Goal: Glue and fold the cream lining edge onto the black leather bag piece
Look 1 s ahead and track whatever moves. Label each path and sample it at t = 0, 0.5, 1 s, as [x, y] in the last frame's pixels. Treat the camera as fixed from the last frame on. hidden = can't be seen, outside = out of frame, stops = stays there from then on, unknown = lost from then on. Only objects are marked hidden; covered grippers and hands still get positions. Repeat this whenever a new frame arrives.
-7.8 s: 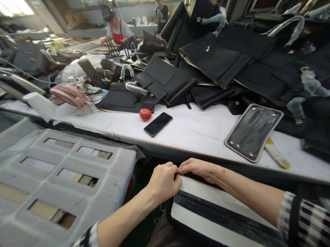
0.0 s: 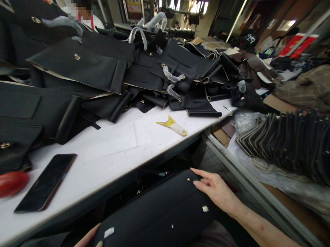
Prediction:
black leather bag with cream lining: [157, 223] [165, 235] [166, 235]
black base panel with metal studs: [157, 213] [166, 217] [164, 218]

